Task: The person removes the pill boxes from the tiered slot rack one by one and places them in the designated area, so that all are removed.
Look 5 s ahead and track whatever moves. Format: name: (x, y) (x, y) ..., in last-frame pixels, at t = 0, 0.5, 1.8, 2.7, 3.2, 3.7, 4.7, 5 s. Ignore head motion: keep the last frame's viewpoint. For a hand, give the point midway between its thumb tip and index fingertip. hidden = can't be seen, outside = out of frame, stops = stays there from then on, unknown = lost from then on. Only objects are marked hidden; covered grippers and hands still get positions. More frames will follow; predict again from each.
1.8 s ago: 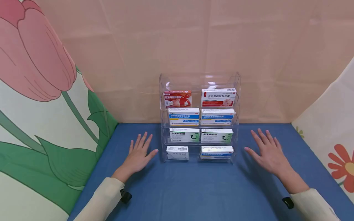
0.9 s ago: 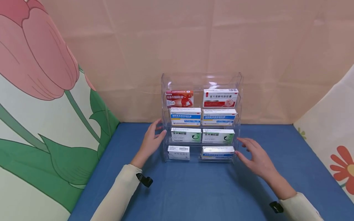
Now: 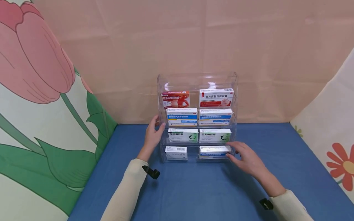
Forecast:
white pill box with blue and yellow stripes: (215, 152) (215, 153) (217, 149) (227, 152) (238, 155) (246, 156) (258, 154) (255, 153)
left hand: (159, 119) (159, 117) (159, 111) stops
right hand: (224, 150) (223, 150) (225, 146) (235, 146) (247, 148) (254, 146) (264, 144) (261, 143)

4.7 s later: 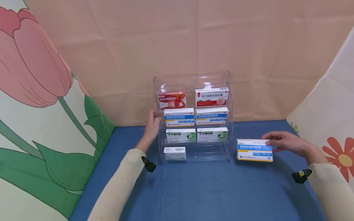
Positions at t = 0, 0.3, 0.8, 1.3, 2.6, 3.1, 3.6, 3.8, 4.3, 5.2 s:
right hand: (261, 141) (258, 141) (255, 140) (255, 138) (240, 140) (226, 144) (211, 146) (207, 146) (197, 148) (187, 148)

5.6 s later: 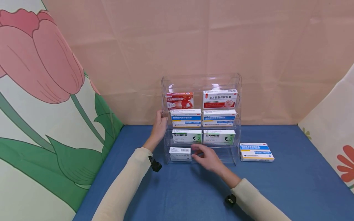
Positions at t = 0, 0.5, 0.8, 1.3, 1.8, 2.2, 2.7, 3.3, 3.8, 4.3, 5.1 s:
small white pill box: (180, 154) (180, 154) (178, 154) (178, 155) (181, 152) (186, 152) (194, 156) (205, 158) (217, 158) (231, 160) (258, 163)
right hand: (189, 151) (187, 151) (186, 152) (184, 153) (187, 150) (192, 149) (199, 151) (210, 153) (223, 153) (237, 154) (263, 154)

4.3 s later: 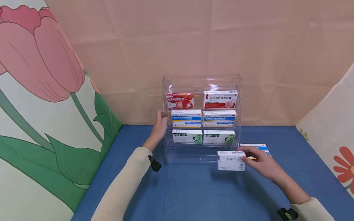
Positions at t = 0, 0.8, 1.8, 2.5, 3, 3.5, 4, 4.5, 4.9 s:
small white pill box: (231, 160) (258, 163) (286, 160) (290, 158) (290, 156) (286, 153) stops
right hand: (236, 154) (263, 155) (292, 155) (296, 150) (295, 148) (298, 146) (286, 137) (270, 132) (262, 129)

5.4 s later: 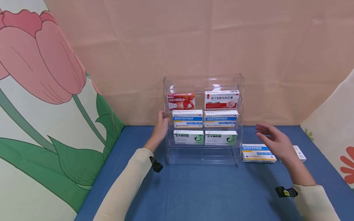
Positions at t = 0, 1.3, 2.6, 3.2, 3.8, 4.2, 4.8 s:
green and white pill box: (221, 138) (221, 138) (221, 138) (221, 138) (222, 134) (226, 133) (239, 145)
right hand: (255, 129) (235, 130) (222, 133) (222, 134) (225, 132) (232, 131) (244, 141)

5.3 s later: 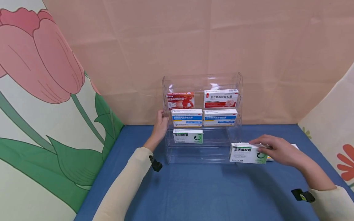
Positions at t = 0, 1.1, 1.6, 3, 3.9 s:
green and white pill box: (249, 153) (267, 168) (269, 176) (266, 174) (266, 174)
right hand: (251, 147) (268, 161) (269, 168) (248, 149) (232, 142)

